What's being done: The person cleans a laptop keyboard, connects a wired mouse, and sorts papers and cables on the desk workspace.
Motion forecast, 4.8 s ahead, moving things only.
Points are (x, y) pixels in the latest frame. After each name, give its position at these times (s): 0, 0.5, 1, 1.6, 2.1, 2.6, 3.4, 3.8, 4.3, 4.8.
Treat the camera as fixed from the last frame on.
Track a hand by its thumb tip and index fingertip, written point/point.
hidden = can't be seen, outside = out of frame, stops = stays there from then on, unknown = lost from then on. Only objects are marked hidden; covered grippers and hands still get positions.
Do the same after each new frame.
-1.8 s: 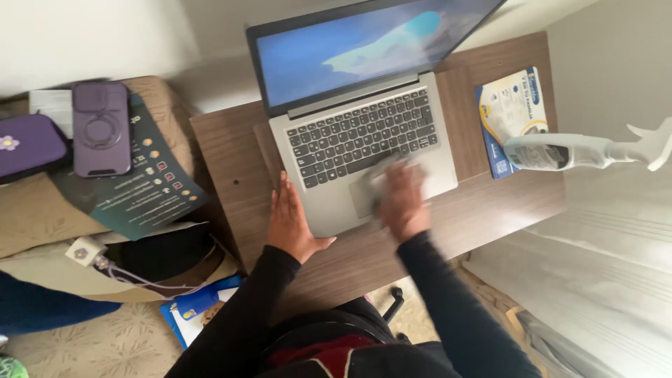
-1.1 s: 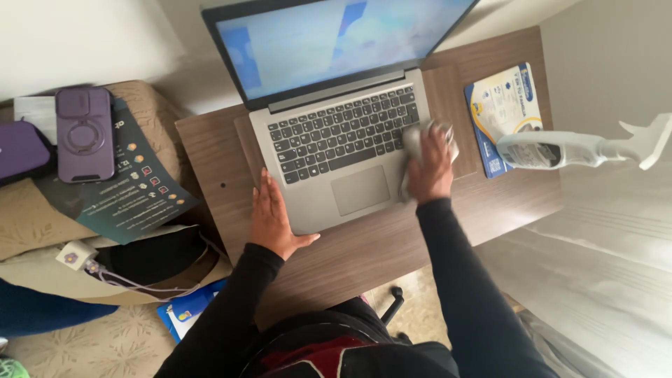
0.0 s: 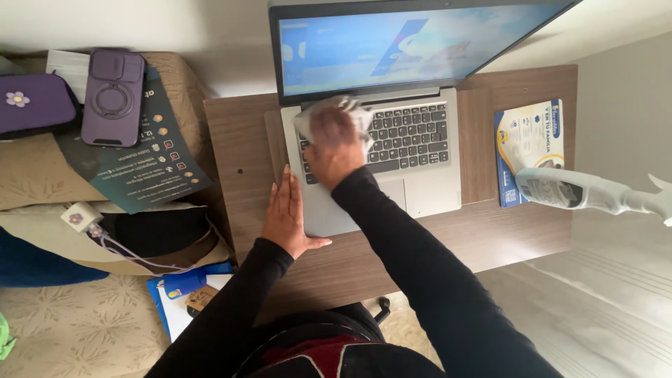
light grey cleaning cloth: (334, 122) (418, 110) (324, 115) (429, 105) (315, 118) (306, 128) (338, 213) (443, 203) (468, 195) (476, 186)
left hand: (328, 244)/(292, 176) (328, 242)/(291, 174) (329, 241)/(290, 172) (329, 244)/(290, 173) (330, 243)/(293, 171) (333, 238)/(279, 177) (304, 243)/(270, 181) (321, 235)/(288, 183) (342, 228)/(304, 190) (345, 223)/(305, 190)
right hand: (314, 143)/(318, 112) (413, 133)/(400, 105) (317, 142)/(302, 111) (428, 125)/(412, 99) (302, 137)/(292, 106) (289, 154)/(285, 122) (323, 236)/(313, 213) (422, 206)/(439, 183) (455, 203)/(464, 176) (464, 200)/(465, 173)

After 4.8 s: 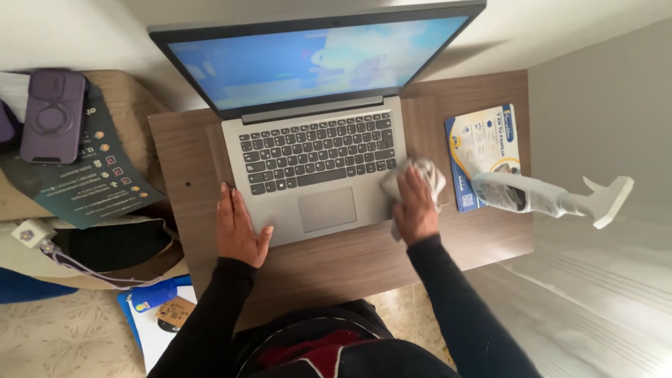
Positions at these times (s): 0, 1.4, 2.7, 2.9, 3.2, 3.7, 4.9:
light grey cleaning cloth: (414, 186) (403, 135) (295, 220) (373, 209) (343, 203) (401, 175) (321, 269)
left hand: (271, 225)/(233, 192) (265, 220)/(231, 186) (243, 233)/(220, 193) (245, 236)/(221, 194) (247, 237)/(222, 197) (245, 237)/(221, 198) (230, 254)/(208, 211)
right hand: (404, 201)/(402, 174) (380, 138)/(388, 113) (280, 249)/(266, 224) (360, 226)/(360, 198) (317, 211)/(324, 185) (382, 167)/(395, 146) (338, 278)/(337, 256)

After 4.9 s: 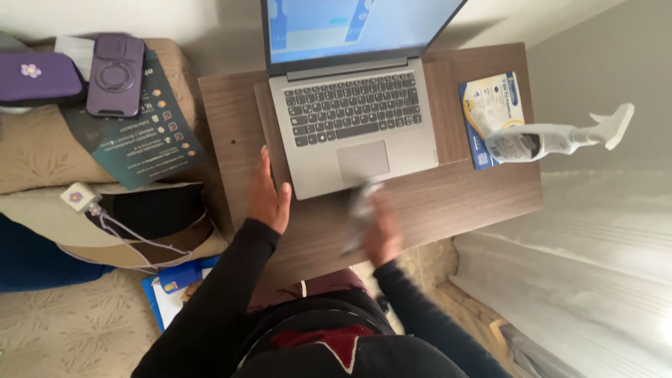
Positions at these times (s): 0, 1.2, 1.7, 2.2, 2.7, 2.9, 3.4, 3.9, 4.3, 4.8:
light grey cleaning cloth: (361, 213) (287, 271) (286, 263) (296, 301) (269, 323) (253, 324) (223, 342) (136, 326) (128, 292) (128, 292)
black wired mouse: (186, 307) (186, 307) (186, 307) (186, 307) (186, 307) (186, 307) (186, 307) (186, 307) (186, 307) (173, 298)
small engraved wooden block: (191, 293) (191, 293) (191, 293) (191, 293) (198, 285) (203, 285) (199, 279) (78, 282) (117, 249) (117, 249)
left hand: (287, 185)/(263, 151) (215, 341)/(197, 325) outside (170, 357)/(165, 347) (187, 302)/(186, 297) (189, 315)/(190, 310) (191, 306)/(195, 297) (36, 320)/(34, 315) (130, 303)/(132, 294) (162, 314)/(161, 296)
right hand: (377, 222)/(375, 197) (271, 303)/(255, 297) (263, 313)/(251, 311) (260, 336)/(256, 326) (236, 344)/(234, 332) (216, 351)/(216, 338) (186, 367)/(190, 355) (108, 355)/(114, 346) (171, 314)/(182, 299) (189, 310)/(198, 311)

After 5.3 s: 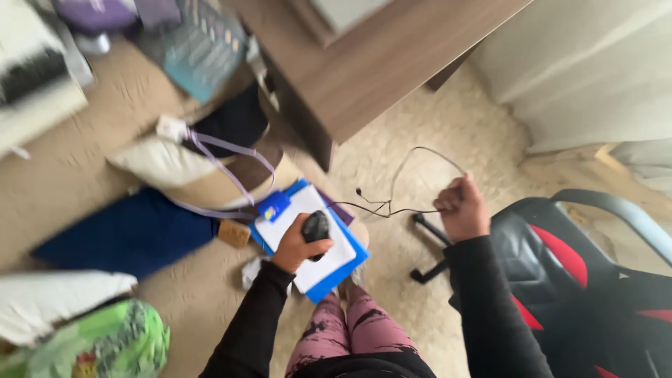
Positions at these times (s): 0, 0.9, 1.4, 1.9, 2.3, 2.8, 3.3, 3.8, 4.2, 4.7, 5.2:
black wired mouse: (316, 231) outside outside outside outside outside outside outside outside outside outside
silver laptop: (346, 13) (346, 13) (346, 13) (346, 13) outside outside outside stops
left hand: (333, 246)/(318, 225) outside outside unknown
right hand: (465, 175)/(457, 189) outside outside outside outside outside outside outside outside outside unknown

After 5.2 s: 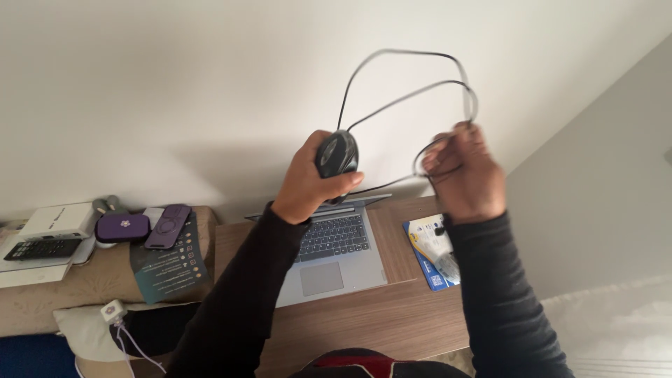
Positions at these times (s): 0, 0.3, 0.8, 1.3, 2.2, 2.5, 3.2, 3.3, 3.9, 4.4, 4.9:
black wired mouse: (337, 164) (298, 175) (300, 175) (357, 213) (458, 229) (406, 213) (369, 236) (360, 234) (285, 222) (299, 150) (328, 179)
left hand: (358, 178)/(345, 151) (318, 197)/(298, 164) (329, 193)/(286, 172) (367, 264)/(350, 213) (98, 192)/(94, 176) (213, 199)/(203, 185) (314, 247)/(308, 248) (303, 246)/(304, 240) (124, 264)/(98, 258) (110, 237)/(93, 233) (239, 267)/(238, 261)
right hand: (465, 131)/(458, 131) (476, 148)/(479, 147) (438, 155)/(465, 129) (338, 223)/(350, 189) (475, 257)/(437, 232) (421, 221)/(386, 212) (371, 254)/(348, 234) (363, 254)/(341, 232) (293, 245)/(278, 211) (310, 145)/(321, 133) (318, 186)/(334, 165)

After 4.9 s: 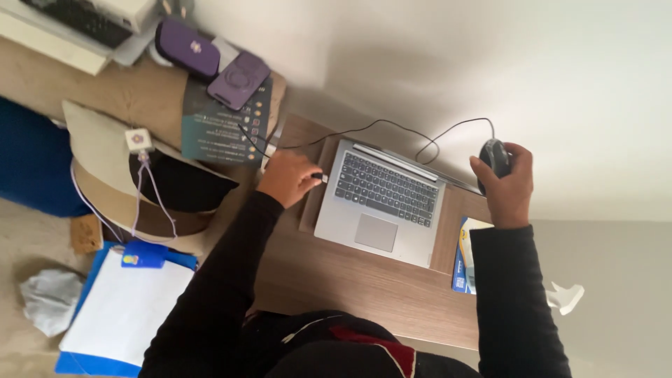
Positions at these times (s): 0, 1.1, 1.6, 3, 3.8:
black wired mouse: (494, 164) (463, 150) (387, 134) (338, 203) (415, 204)
left hand: (320, 182)/(319, 173) (330, 192)/(328, 186) (328, 189)/(329, 181) (325, 187)/(323, 184) (378, 145)/(370, 142)
right hand: (473, 162)/(504, 148) (445, 155)/(480, 138) (349, 148)/(361, 112) (325, 209)/(344, 181) (391, 214)/(434, 184)

